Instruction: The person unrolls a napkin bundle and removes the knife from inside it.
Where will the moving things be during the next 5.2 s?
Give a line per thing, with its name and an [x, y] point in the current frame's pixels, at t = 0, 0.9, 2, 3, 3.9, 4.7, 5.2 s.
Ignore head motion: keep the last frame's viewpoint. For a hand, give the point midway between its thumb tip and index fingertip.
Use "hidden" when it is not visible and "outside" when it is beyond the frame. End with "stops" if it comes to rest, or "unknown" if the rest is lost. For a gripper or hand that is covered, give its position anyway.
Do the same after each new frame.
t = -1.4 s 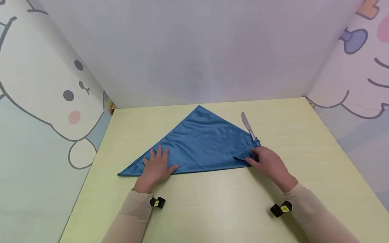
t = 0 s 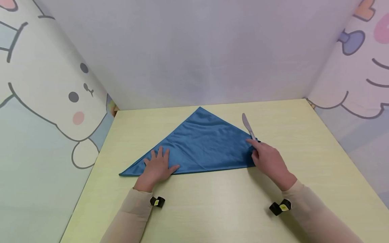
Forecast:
right hand: [253, 147] [277, 145] [288, 153] [265, 148] [261, 148] [260, 145] [257, 142]

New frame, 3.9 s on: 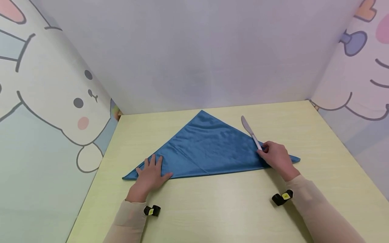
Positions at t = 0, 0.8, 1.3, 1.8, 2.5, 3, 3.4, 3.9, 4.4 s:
silver table knife: [252, 135] [253, 134] [253, 136] [251, 137] [265, 127] [279, 126] [281, 129] stops
right hand: [263, 151] [262, 148] [260, 145] [257, 144] [271, 138] [285, 136] [287, 136] [288, 141] [290, 143]

